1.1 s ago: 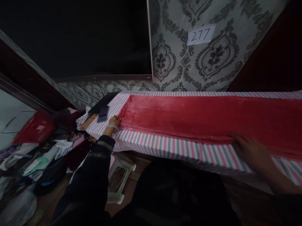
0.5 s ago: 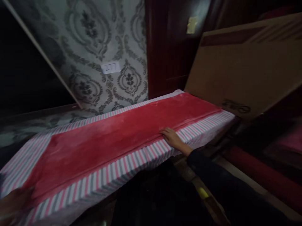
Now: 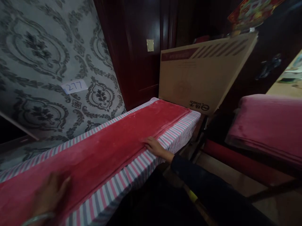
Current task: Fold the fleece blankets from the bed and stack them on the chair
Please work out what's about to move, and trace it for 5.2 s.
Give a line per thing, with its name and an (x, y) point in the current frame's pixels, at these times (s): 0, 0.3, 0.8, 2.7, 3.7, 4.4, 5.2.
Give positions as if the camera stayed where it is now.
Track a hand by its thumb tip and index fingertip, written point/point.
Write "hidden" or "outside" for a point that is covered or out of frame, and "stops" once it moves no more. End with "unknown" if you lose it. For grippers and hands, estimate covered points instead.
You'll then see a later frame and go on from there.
red fleece blanket: (116, 143) (112, 147) (117, 145) (119, 147) (117, 154) (123, 147) (119, 152)
left hand: (65, 175)/(70, 169) (110, 172)/(111, 164) (111, 176)/(116, 166) (117, 181)/(116, 170) outside outside outside
right hand: (146, 144)/(140, 143) (161, 134)/(155, 132) (162, 131)/(160, 132) (134, 170)/(126, 165) (122, 173)/(117, 172) (121, 172)/(114, 172) (88, 211)/(77, 205)

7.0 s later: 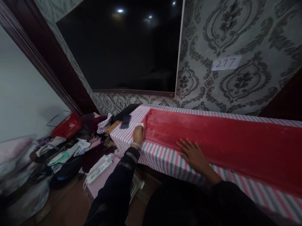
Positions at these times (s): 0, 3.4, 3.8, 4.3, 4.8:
red fleece blanket: (224, 141) (224, 141) (221, 139) (223, 138) (239, 142)
left hand: (143, 131)/(144, 130) (142, 125)/(141, 124) (140, 126)/(139, 126) (151, 126)/(150, 120) (157, 110)/(152, 109)
right hand: (180, 152)/(176, 143) (181, 153)/(177, 144) (176, 148)/(173, 139) (175, 150)/(171, 141) (173, 148)/(171, 138)

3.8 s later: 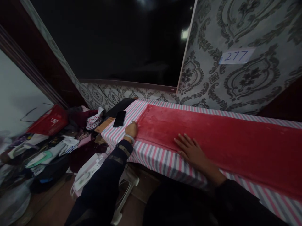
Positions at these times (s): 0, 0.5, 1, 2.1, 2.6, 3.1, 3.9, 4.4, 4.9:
red fleece blanket: (229, 141) (230, 140) (246, 144) (208, 126) (217, 131) (236, 138) (233, 137) (235, 136) (237, 133)
left hand: (137, 125)/(135, 125) (149, 124)/(147, 117) (156, 107)/(150, 105) unknown
right hand: (178, 150)/(174, 140) (176, 152)/(172, 142) (175, 150)/(173, 139) (177, 146)/(178, 137) (179, 144)/(179, 136) outside outside outside outside

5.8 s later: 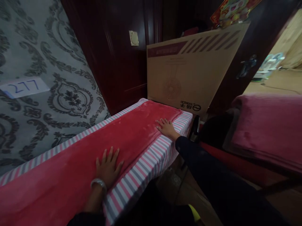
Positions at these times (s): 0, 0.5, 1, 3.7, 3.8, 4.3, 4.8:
red fleece blanket: (99, 151) (105, 145) (101, 148) (118, 145) (118, 148) (115, 150) (106, 154)
left hand: (119, 161)/(118, 150) (118, 162)/(116, 152) (120, 162)/(118, 151) (124, 135)/(120, 129) stops
right hand: (156, 127)/(156, 121) (167, 115)/(170, 111) (164, 113)/(167, 110) unknown

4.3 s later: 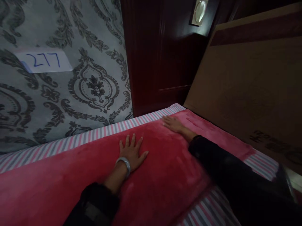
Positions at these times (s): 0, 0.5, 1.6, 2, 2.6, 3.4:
red fleece blanket: (127, 166) (115, 172) (96, 186) (97, 187) (100, 188) (87, 199)
left hand: (147, 152)/(142, 138) (146, 150)/(141, 137) (130, 223)/(136, 187) (67, 173)/(67, 159) (67, 173)/(66, 160) outside/(98, 192)
right hand: (162, 126)/(160, 121) (151, 147)/(146, 138) (194, 153)/(193, 142) (111, 163)/(111, 146) (141, 139)/(143, 129) (176, 187)/(171, 170)

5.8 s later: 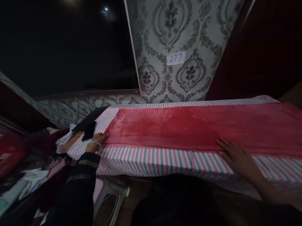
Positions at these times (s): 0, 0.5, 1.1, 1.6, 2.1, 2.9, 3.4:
red fleece blanket: (198, 127) (207, 127) (232, 128) (227, 124) (228, 127) (224, 124) (215, 131)
left hand: (112, 132)/(107, 129) (129, 111)/(125, 108) (183, 138)/(183, 134) (180, 142)/(183, 135) (184, 144)/(188, 136) (177, 126)/(182, 121) (170, 114)/(167, 109)
right hand: (220, 153)/(215, 141) (217, 150)/(213, 140) (218, 147)/(214, 138) (180, 116)/(182, 110) (183, 115)/(180, 109) (181, 104)/(181, 99) (175, 112)/(176, 108)

